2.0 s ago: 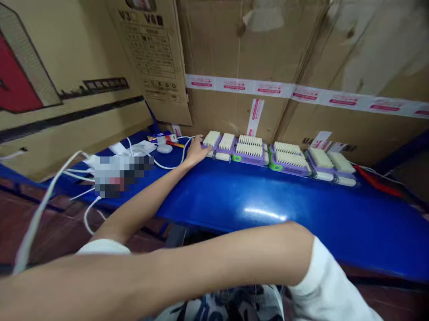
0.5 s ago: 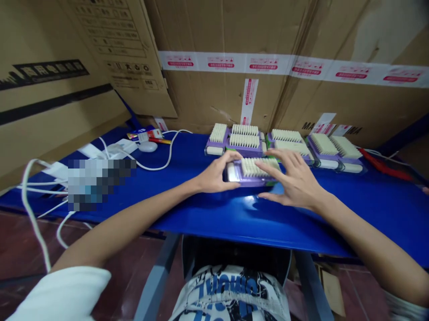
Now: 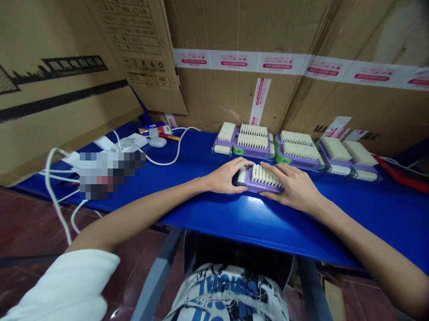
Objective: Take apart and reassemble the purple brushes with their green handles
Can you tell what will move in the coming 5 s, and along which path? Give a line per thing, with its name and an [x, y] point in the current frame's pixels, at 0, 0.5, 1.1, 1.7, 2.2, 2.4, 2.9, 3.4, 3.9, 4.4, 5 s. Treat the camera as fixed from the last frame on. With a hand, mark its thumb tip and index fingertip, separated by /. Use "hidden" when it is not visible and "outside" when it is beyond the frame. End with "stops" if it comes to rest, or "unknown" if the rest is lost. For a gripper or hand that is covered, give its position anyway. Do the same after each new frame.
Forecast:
purple brush with white bristles: [263, 179] [274, 173] [273, 177] [269, 175] [265, 171] [269, 172] [272, 170] [270, 168] [266, 164] [274, 172] [269, 175]
clear plastic cap: [241, 177] [236, 170] hidden hidden [235, 163] [235, 163] [235, 163] [235, 163] [235, 163] [235, 163] [239, 155]
white roller with green end: hidden [253, 167] [255, 172] [257, 179] [261, 186] [261, 188] [259, 183] [258, 183] [256, 183] [255, 183] [290, 165]
green handle with spring: hidden hidden [286, 195] hidden hidden hidden hidden [285, 170] hidden hidden hidden
left hand: [247, 188]/[257, 166] [239, 182]/[248, 160] [249, 186]/[262, 168] [260, 185]/[266, 175] [259, 190]/[264, 183] [259, 191]/[263, 185] [255, 183]/[262, 180] [263, 196]/[262, 190] [260, 204]/[260, 194] [253, 189]/[258, 180] [250, 168]/[251, 149]
right hand: [260, 190]/[260, 162] [271, 184]/[271, 158] [267, 187]/[267, 162] [268, 185]/[260, 176] [265, 190]/[260, 173] [263, 195]/[255, 178] [263, 187]/[256, 172] [261, 195]/[255, 184] [263, 196]/[253, 182] [270, 179]/[257, 176] [283, 181]/[286, 155]

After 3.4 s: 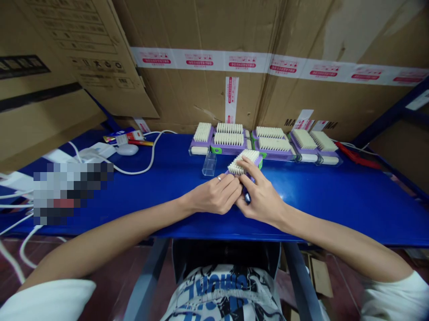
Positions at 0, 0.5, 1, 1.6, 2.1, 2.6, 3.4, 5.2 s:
purple brush with white bristles: [245, 164] [242, 161] [248, 167] [245, 171] [245, 171] [261, 164] [223, 169] [231, 166]
clear plastic cap: [210, 165] [210, 165] [210, 165] [214, 157] [216, 151] [303, 149] [264, 172] [264, 172]
white roller with green end: [231, 181] [230, 181] [229, 181] [260, 159] [288, 171] stops
green handle with spring: [260, 164] hidden hidden hidden [262, 172] [252, 175] [238, 179] [278, 143]
left hand: [239, 192]/[239, 187] [239, 200]/[239, 191] [229, 186]/[232, 177] [226, 167]/[224, 148] [216, 162]/[220, 147] [270, 172]/[279, 141] [216, 184]/[222, 153] [230, 176]/[226, 150]
right hand: [239, 191]/[233, 182] [242, 192]/[230, 180] [245, 175]/[233, 174] [256, 176]/[257, 151] [294, 179]/[282, 166] [281, 155]/[286, 147] [284, 149]/[292, 154] [267, 155]/[277, 123]

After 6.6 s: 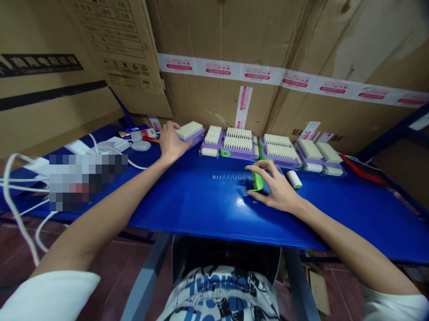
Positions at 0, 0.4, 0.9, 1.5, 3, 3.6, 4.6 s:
purple brush with white bristles: [190, 134] [198, 135] [200, 134] stops
purple brush with white bristles: [212, 138] [212, 138] [212, 138] [212, 138] [208, 147] [248, 172] [254, 167]
green handle with spring: [257, 181] [255, 185] [252, 188] [228, 202] [216, 168] stops
left hand: [192, 142]/[180, 130] [190, 137]/[192, 133] [203, 138]/[207, 135] [236, 185]/[236, 172] [204, 160]/[207, 140] [229, 181]/[241, 155] [239, 184]/[234, 156]
right hand: [248, 190]/[245, 167] [247, 194]/[242, 172] [241, 199]/[244, 173] [242, 210]/[231, 191] [241, 192]/[237, 179] [245, 188]/[250, 159] [266, 180]/[265, 149]

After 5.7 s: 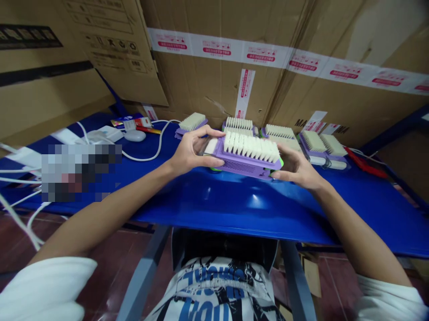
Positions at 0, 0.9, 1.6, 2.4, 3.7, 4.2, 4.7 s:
purple brush with white bristles: [247, 154] [196, 114] [184, 169] [191, 179] [196, 176] [223, 161] [226, 150]
green handle with spring: [215, 160] [215, 160] [215, 160] [215, 163] [219, 171] stops
green handle with spring: [280, 163] [262, 156] [258, 162] [259, 164] [260, 162] [263, 157] [263, 157]
clear plastic cap: [210, 146] hidden hidden hidden hidden [230, 198] [247, 196]
left hand: [224, 168]/[222, 138] [170, 91]/[184, 105] [182, 152]/[187, 146] [211, 164]/[217, 167] [181, 188]/[203, 166] [230, 161]/[228, 147] [220, 144]/[212, 139]
right hand: [269, 178]/[259, 141] [254, 167]/[254, 144] [252, 172]/[250, 156] [256, 173]/[249, 159] [257, 166]/[252, 153] [239, 202]/[248, 140] [249, 176]/[246, 147]

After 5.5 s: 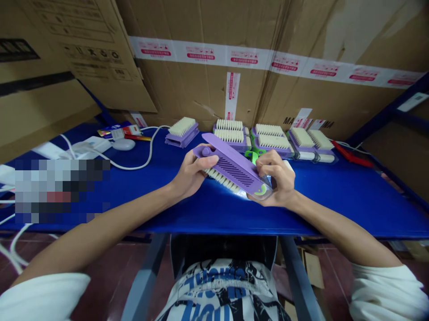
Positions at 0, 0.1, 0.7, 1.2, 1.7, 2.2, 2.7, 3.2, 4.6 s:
purple brush with white bristles: [231, 167] [232, 168] [232, 171] [230, 159] [226, 161] [229, 170] [226, 163] [232, 163] [197, 127]
clear plastic cap: [263, 191] [264, 192] [253, 190] hidden [241, 187] [246, 196] [250, 179] [269, 160] hidden
left hand: [216, 157]/[214, 152] [217, 158]/[212, 157] [219, 161]/[213, 158] [216, 160]/[217, 137] [215, 144]/[220, 154] [221, 152]/[223, 160] [211, 145]/[218, 155] [218, 166]/[210, 147] [191, 128]/[191, 121]
right hand: [240, 192]/[256, 177] [242, 191]/[258, 179] [242, 192]/[258, 178] [254, 166]/[259, 151] [248, 183]/[243, 191] [245, 189]/[247, 194] [251, 178]/[250, 172] [251, 178]/[254, 156] [270, 144]/[269, 142]

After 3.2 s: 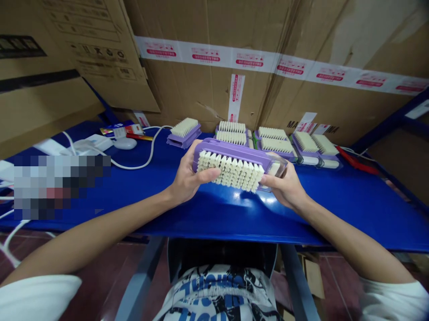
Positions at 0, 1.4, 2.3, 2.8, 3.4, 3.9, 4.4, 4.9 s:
purple brush with white bristles: [235, 167] [201, 128] [203, 132] [206, 135] [208, 139] [229, 159] [242, 170] [225, 174]
clear plastic cap: [278, 169] hidden [296, 173] [285, 176] [285, 176] [285, 176] [285, 176] hidden
left hand: [220, 169]/[213, 150] [194, 129]/[194, 122] [188, 125]/[194, 127] [192, 129]/[196, 125] [196, 132]/[200, 131] [214, 146]/[224, 149] [219, 150]/[211, 167] [227, 176]/[214, 160]
right hand: [253, 183]/[257, 160] [274, 148]/[273, 146] [284, 156]/[288, 163] [298, 181]/[293, 157] [270, 172]/[264, 158] [250, 183]/[247, 149] [251, 158]/[253, 151] [212, 167]/[219, 155]

